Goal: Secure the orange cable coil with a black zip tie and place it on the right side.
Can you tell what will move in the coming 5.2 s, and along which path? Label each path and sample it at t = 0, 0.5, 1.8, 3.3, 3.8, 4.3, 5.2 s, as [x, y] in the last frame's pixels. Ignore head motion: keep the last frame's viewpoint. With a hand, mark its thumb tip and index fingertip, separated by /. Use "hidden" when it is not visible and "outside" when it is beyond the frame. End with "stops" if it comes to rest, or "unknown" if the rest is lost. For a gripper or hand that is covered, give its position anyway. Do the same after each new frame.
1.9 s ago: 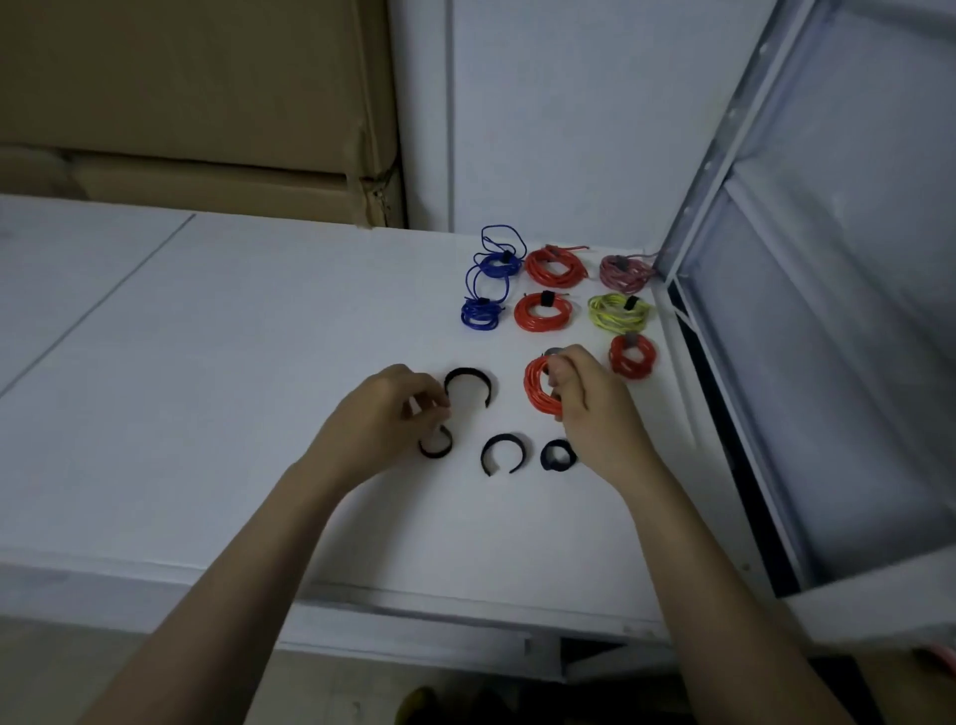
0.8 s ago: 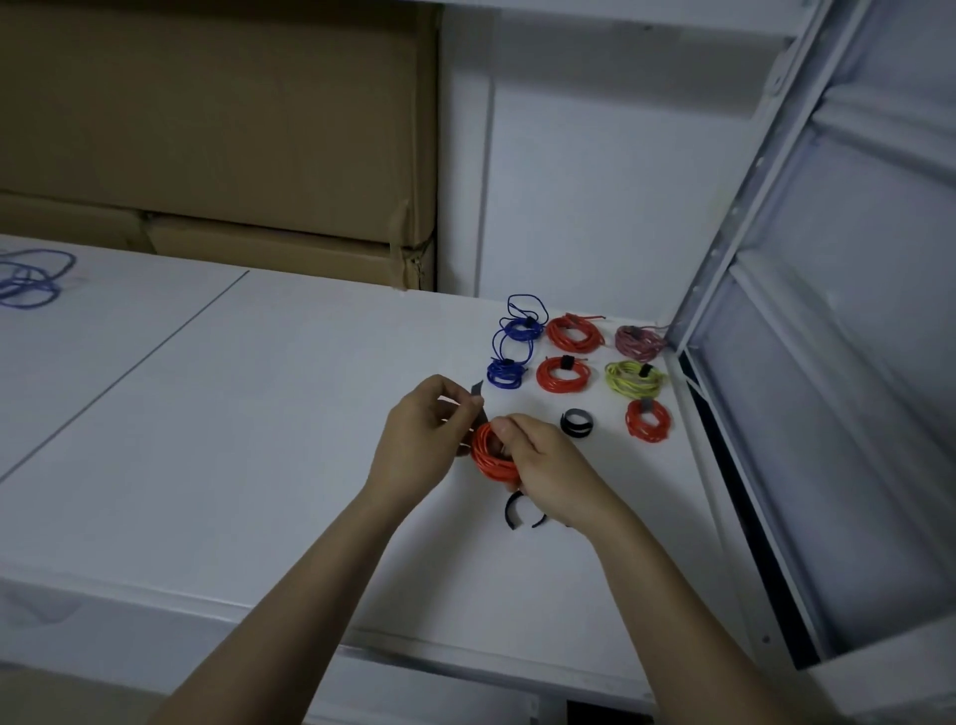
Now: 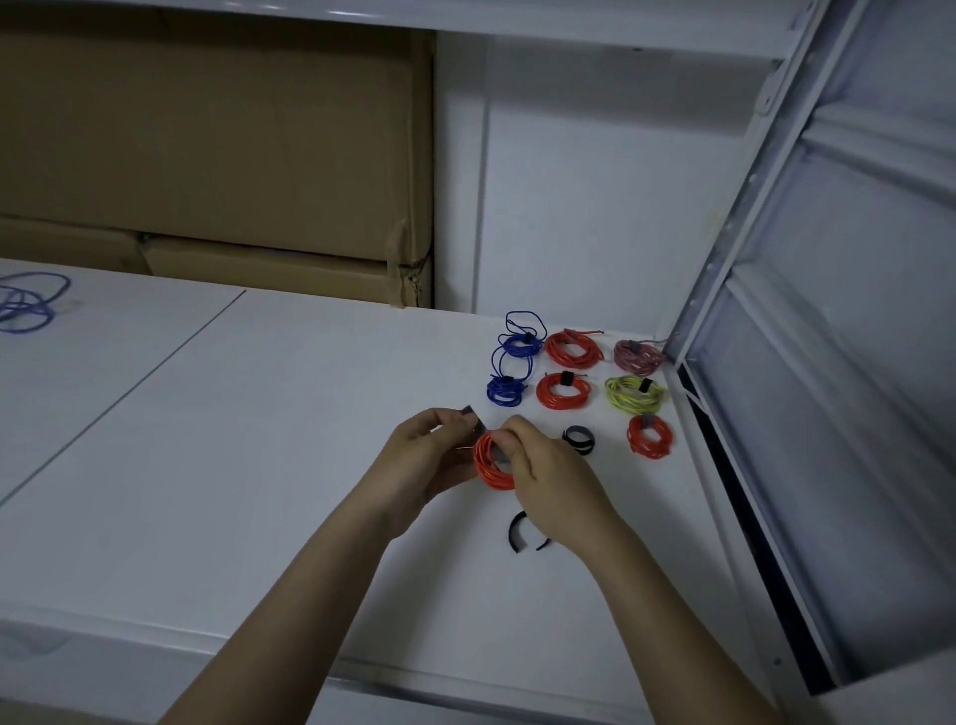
orange cable coil: [491, 460] [524, 408] [533, 360] [540, 355] [521, 354] [531, 361] [528, 333]
black strap tie: [474, 422] [522, 382] [543, 330] [549, 318] [524, 334] [528, 336] [528, 312]
left hand: [476, 419]/[480, 427] [510, 386]/[518, 379] [528, 340]/[538, 325] [531, 326]/[544, 325] [513, 327]/[519, 322] [524, 347]/[522, 335] [518, 321]/[526, 304]
right hand: [500, 432]/[492, 444] [537, 380]/[528, 370] [535, 335]/[536, 319] [553, 307]/[551, 310] [533, 327]/[519, 314] [542, 331]/[526, 317] [531, 317]/[530, 306]

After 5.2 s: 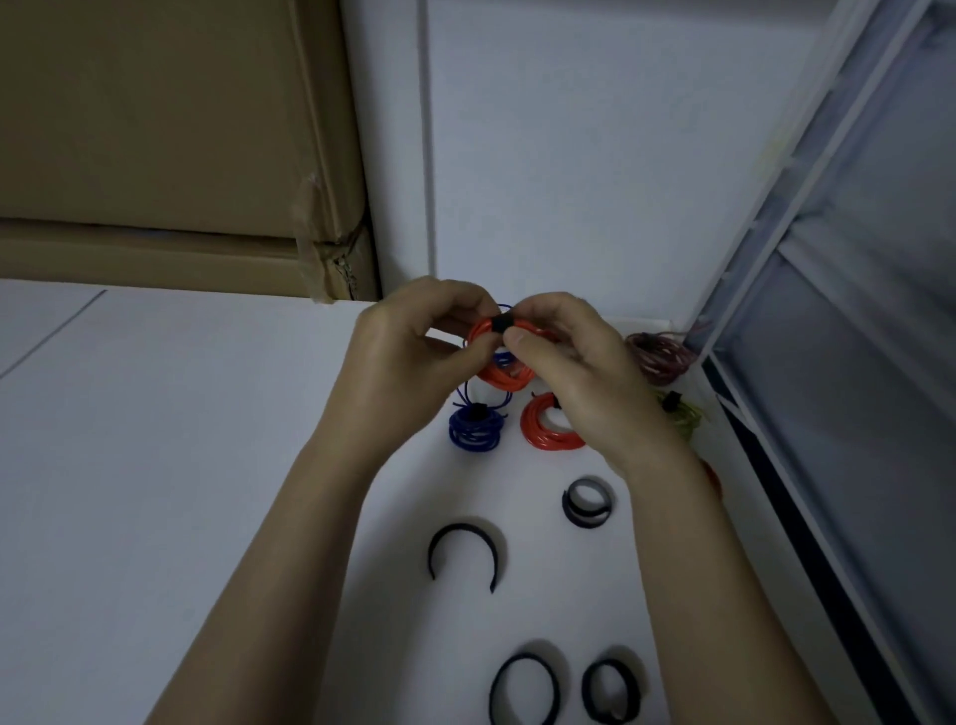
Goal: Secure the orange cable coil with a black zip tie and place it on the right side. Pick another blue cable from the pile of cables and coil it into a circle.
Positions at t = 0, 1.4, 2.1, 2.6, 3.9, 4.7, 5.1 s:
orange cable coil: [503, 356] [423, 337] [423, 335] [423, 335] hidden hidden hidden
black strap tie: [502, 321] [408, 317] [413, 327] [413, 327] hidden hidden hidden
left hand: [486, 337]/[497, 311] [410, 319]/[408, 306] [397, 306]/[394, 296] outside outside outside outside
right hand: [507, 330]/[504, 313] [550, 342]/[539, 345] [564, 361]/[555, 366] [183, 354]/[184, 339] outside outside outside

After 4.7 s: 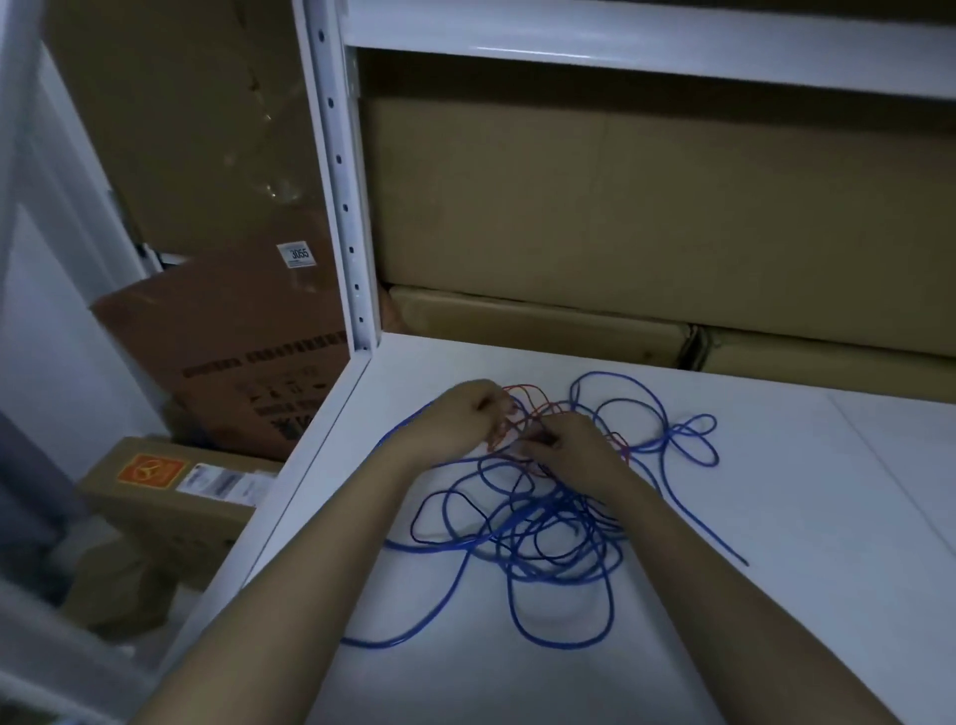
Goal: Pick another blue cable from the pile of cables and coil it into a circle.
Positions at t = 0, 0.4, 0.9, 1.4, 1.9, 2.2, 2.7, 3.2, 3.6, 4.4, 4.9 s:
thin dark blue cable: [515, 478] [538, 369] [585, 304] [591, 259] [467, 399] [497, 412] [477, 396] [478, 416] [505, 414] [564, 296] [538, 294]
left hand: [502, 397]/[511, 416] [449, 307]/[460, 324] [484, 207]/[512, 221] [489, 192]/[507, 201] [457, 292]/[483, 286] [485, 365]/[510, 365] [453, 336]/[492, 331] [461, 355]/[469, 346] [473, 370]/[481, 408] [472, 264]/[499, 294] [486, 330]/[509, 360]
right hand: [514, 444]/[522, 453] [530, 314]/[516, 336] [557, 179]/[538, 188] [556, 160]/[545, 171] [466, 410]/[465, 420] [515, 397]/[505, 407] [495, 392]/[474, 411] [494, 431]/[481, 451] [531, 424]/[531, 449] [602, 231]/[594, 263] [608, 277]/[588, 304]

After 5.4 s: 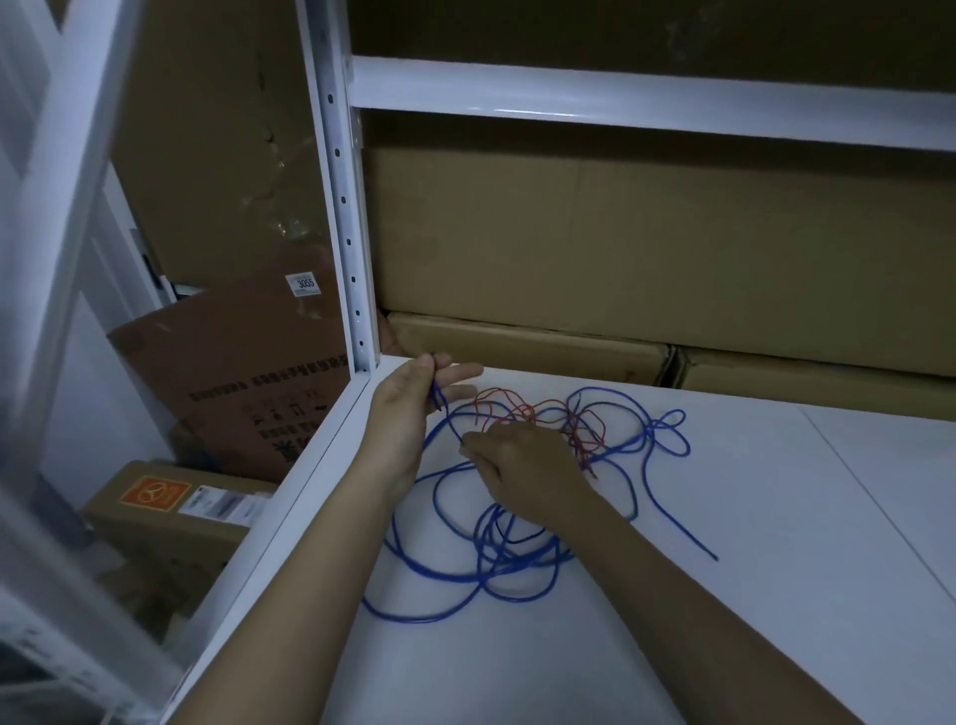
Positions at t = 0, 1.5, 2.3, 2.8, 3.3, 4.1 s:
thin dark blue cable: [450, 420] [462, 400] [487, 398] [484, 421] [500, 368] [499, 289]
left hand: [426, 353]/[456, 365] [430, 348]/[459, 352] [471, 371]/[498, 399] [467, 408]/[472, 423] [478, 346]/[480, 379] [446, 304]/[457, 335]
right hand: [471, 454]/[468, 456] [483, 443]/[471, 457] [500, 414]/[491, 442] [496, 453]/[488, 458] [520, 364]/[521, 378] [570, 320]/[566, 327]

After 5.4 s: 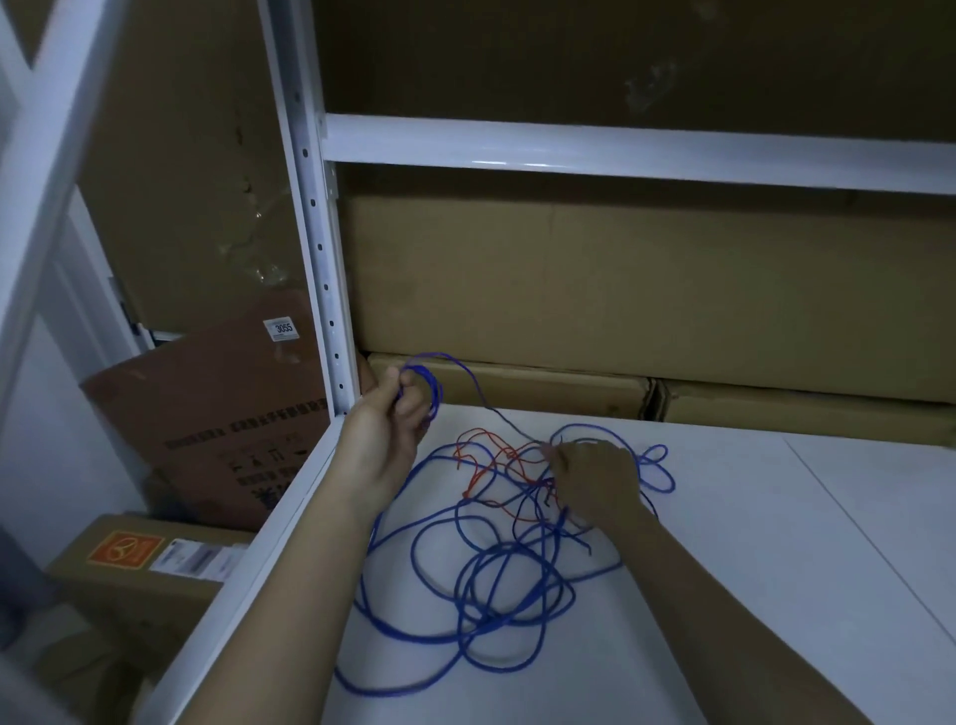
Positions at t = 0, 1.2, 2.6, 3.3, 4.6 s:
thin dark blue cable: [436, 387] [482, 448] [494, 456] [508, 483] [428, 409]
left hand: [394, 366]/[410, 383] [460, 423]/[475, 469] [470, 431]/[485, 473] [494, 458]/[503, 486] [421, 397]/[457, 412]
right hand: [544, 437]/[561, 468] [577, 379]/[559, 378] [507, 438]/[475, 429] [517, 450]/[488, 461] [464, 513]/[466, 521]

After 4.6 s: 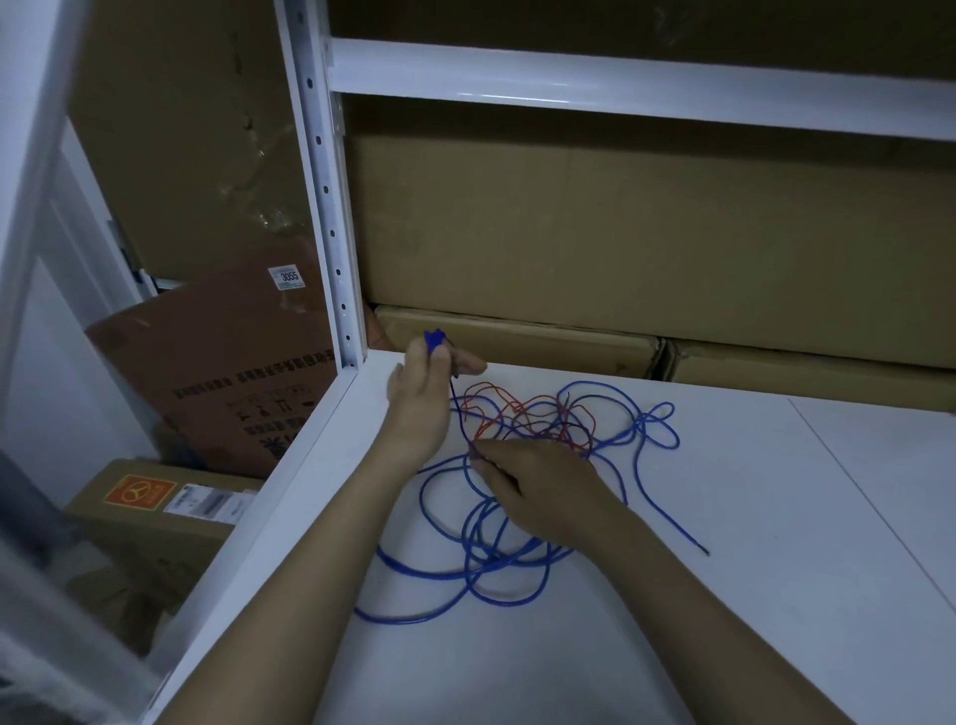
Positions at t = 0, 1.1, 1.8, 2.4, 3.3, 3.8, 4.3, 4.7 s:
thin dark blue cable: [439, 356] [482, 430] [481, 354] [484, 387] [447, 410] [496, 453] [458, 396] [485, 441]
left hand: [433, 343]/[469, 360] [472, 406]/[466, 441] [458, 334]/[473, 364] [469, 362]/[482, 392] [433, 387]/[467, 388] [485, 445]/[498, 471] [446, 373]/[478, 374] [476, 431]/[484, 465]
right hand: [474, 457]/[475, 466] [536, 412]/[529, 410] [591, 235]/[590, 224] [514, 449]/[478, 415] [490, 456]/[485, 458] [509, 455]/[505, 456] [494, 455]/[482, 436] [518, 435]/[508, 434]

